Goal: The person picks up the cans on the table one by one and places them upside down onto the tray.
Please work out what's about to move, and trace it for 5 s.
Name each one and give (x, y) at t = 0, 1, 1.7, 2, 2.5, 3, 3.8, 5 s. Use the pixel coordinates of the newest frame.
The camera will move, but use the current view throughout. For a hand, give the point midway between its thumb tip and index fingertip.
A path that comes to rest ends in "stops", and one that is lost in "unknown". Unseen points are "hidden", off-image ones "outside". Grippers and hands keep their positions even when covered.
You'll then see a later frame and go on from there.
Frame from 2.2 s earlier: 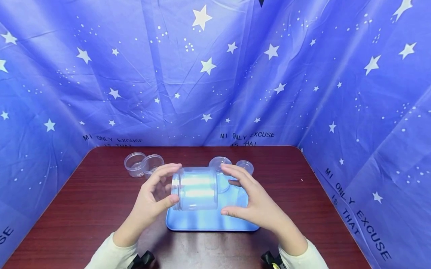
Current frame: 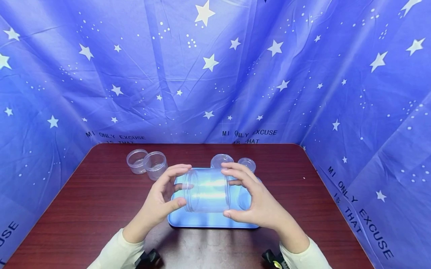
large clear plastic jar: (207, 190) (214, 187) (219, 189) (217, 189) (217, 193) (219, 196) (222, 199) (222, 199)
right hand: (229, 194) (231, 188) (224, 188) (222, 189) (219, 193) (220, 196) (221, 199) (221, 201)

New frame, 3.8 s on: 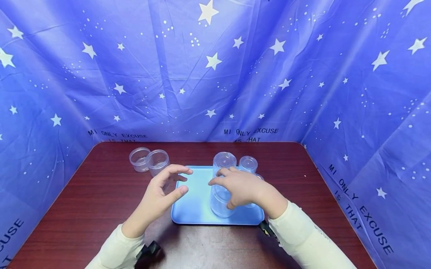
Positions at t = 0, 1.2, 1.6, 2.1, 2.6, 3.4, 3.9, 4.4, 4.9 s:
left hand: (193, 180) (192, 180) (192, 180) (192, 180) (194, 182) (199, 185) (201, 186) (204, 186) (206, 183)

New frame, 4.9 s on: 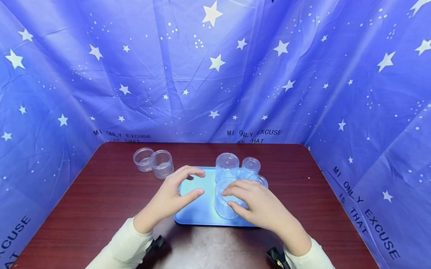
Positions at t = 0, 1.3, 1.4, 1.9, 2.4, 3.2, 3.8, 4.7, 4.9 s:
left hand: (209, 183) (193, 165) (192, 163) (187, 159) (179, 156) (175, 161) stops
right hand: (231, 200) (231, 209) (231, 210) (231, 210) (232, 211) stops

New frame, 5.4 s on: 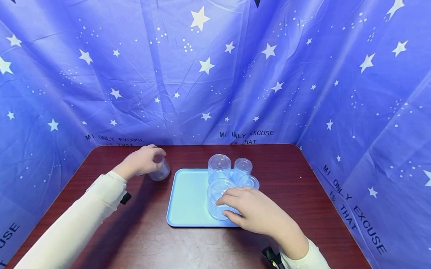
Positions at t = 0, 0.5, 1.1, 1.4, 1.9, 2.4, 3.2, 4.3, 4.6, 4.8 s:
medium clear plastic jar: (158, 166) (160, 164) (164, 161) (166, 160) (169, 159) (173, 162) (184, 171) (194, 178) (197, 180) (200, 182)
left hand: (168, 161) (167, 159) (169, 157) (169, 158) (170, 157) (174, 162) (184, 172) (188, 179) (191, 181) (193, 182)
right hand: (226, 210) (227, 210) (227, 208) (227, 207) (227, 208) (225, 209) (227, 208) (232, 185) (228, 184) (226, 185)

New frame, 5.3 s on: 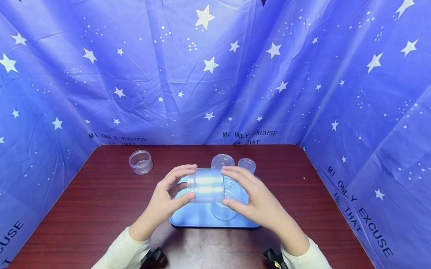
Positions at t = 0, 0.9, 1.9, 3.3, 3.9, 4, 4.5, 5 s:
medium clear plastic jar: (206, 185) (208, 189) (209, 189) (205, 186) (212, 171) (214, 169) (213, 157) (207, 152)
left hand: (199, 184) (201, 187) (200, 187) (190, 184) (186, 180) (184, 179) (187, 183) (192, 189)
right hand: (228, 187) (226, 194) (227, 195) (224, 192) (229, 174) (230, 171) (228, 158) (218, 151)

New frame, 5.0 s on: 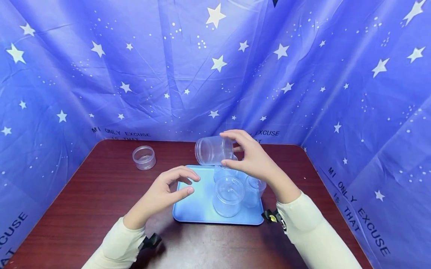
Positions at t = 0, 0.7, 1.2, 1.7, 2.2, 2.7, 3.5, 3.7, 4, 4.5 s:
medium clear plastic jar: (214, 150) (203, 150) (199, 152) (197, 159) (197, 165) (200, 168) stops
left hand: (200, 186) (205, 193) (206, 195) (202, 193) (205, 196) (206, 198) unknown
right hand: (226, 149) (209, 146) (203, 149) (199, 156) (198, 163) (199, 166) (199, 170) (198, 170) stops

